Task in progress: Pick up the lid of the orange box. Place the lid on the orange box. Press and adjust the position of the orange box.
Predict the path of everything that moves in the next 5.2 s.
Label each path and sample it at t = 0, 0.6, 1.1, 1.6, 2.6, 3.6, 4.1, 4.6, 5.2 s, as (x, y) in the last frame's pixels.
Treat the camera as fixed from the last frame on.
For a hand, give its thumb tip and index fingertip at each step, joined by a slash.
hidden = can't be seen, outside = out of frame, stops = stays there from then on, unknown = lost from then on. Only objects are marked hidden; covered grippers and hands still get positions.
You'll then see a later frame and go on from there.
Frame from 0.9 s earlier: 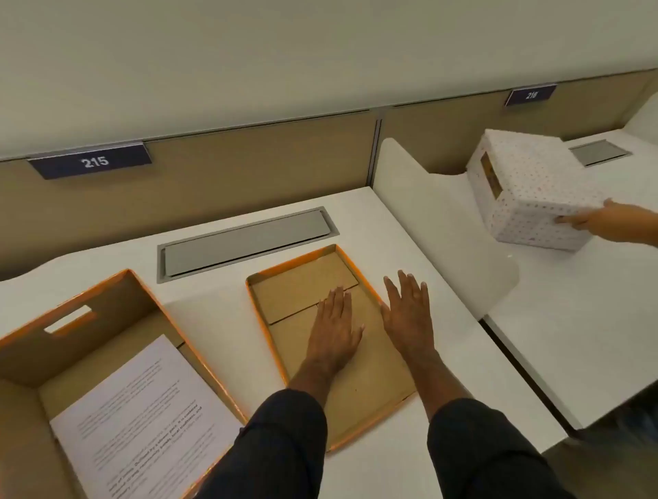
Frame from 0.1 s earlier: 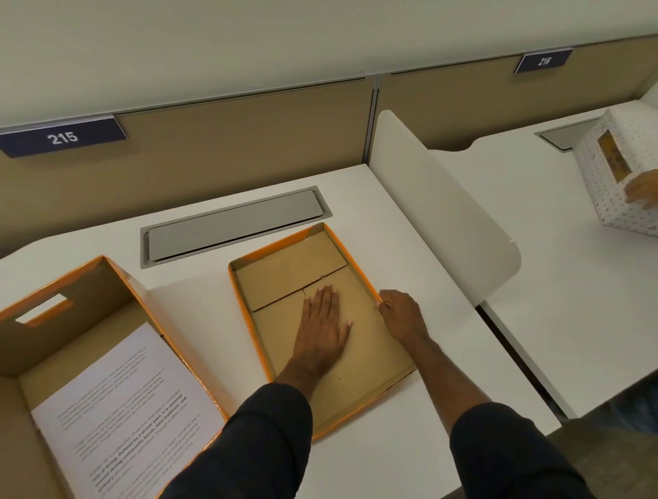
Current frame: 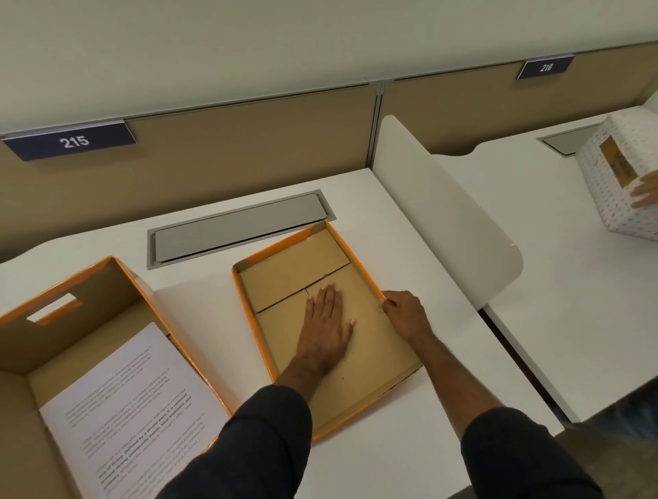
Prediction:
orange box lid: (325, 327) (272, 231) (175, 252) (71, 335) (52, 423) (25, 436) (43, 426) (98, 407) (94, 407)
orange cardboard box: (101, 391) (101, 391) (101, 391) (101, 391) (101, 391) (83, 445) (95, 439) (133, 449) (135, 447)
left hand: (352, 318)/(336, 287) (297, 171)/(293, 189) (155, 223)/(140, 210) outside outside outside/(121, 445) outside/(131, 449) (63, 375)/(20, 348) (62, 375)/(17, 347)
right hand: (384, 302)/(382, 314) (304, 213)/(311, 203) (219, 240)/(238, 205) (162, 278)/(175, 257) (141, 349)/(153, 322) (139, 462)/(127, 401) (146, 455)/(148, 402) (87, 380)/(101, 330) (89, 379)/(102, 329)

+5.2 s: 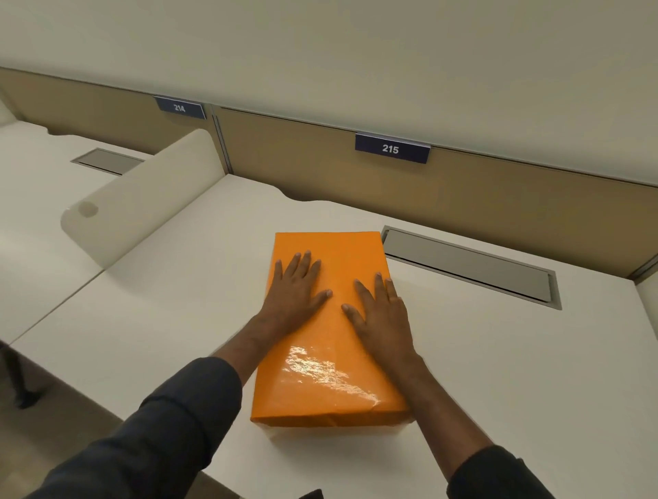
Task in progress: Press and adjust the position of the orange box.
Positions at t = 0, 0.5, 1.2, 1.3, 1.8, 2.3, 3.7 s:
orange box lid: (329, 321) (333, 320) (268, 239) (250, 227) (206, 207) (209, 208) (186, 188)
orange cardboard box: (331, 365) (336, 366) (273, 284) (256, 272) (209, 243) (211, 242) (185, 223)
left hand: (329, 289)/(316, 257) (297, 307)/(270, 278) (234, 224)/(212, 202) (218, 213)/(198, 192) (181, 193)/(167, 178) (186, 197)/(173, 182) (179, 184)/(176, 168)
right hand: (345, 303)/(361, 277) (364, 309)/(386, 281) (291, 227)/(316, 205) (271, 217)/(296, 197) (223, 196)/(247, 183) (226, 199)/(250, 187) (183, 190)/(203, 179)

